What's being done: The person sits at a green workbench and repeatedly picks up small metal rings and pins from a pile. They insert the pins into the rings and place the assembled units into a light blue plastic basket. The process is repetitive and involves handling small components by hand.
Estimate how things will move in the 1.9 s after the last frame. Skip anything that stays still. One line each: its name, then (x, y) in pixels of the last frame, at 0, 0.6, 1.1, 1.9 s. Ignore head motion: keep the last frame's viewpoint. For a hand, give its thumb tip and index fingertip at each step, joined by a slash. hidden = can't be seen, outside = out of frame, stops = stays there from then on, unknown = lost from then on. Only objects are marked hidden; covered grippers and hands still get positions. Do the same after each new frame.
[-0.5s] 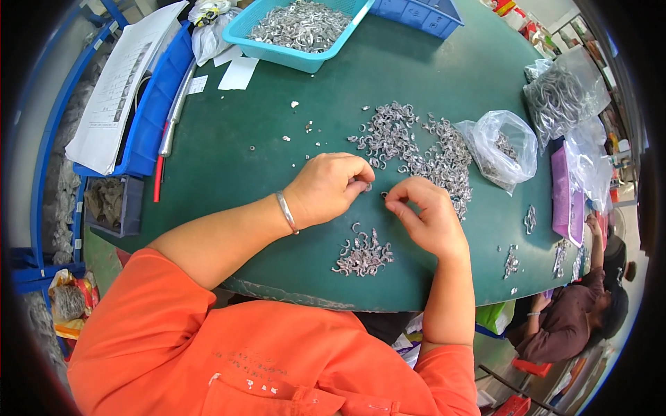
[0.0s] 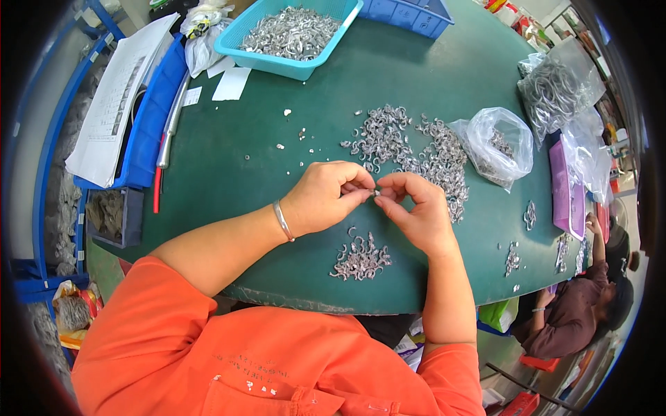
small curved metal ring piece: hidden hidden (374, 193) (370, 207)
left hand: (367, 195)/(369, 185) (357, 223)/(363, 224) (350, 182)/(377, 163) (355, 199)/(362, 197)
right hand: (383, 199)/(382, 186) (391, 231)/(384, 222) (395, 198)/(376, 178) (403, 196)/(402, 189)

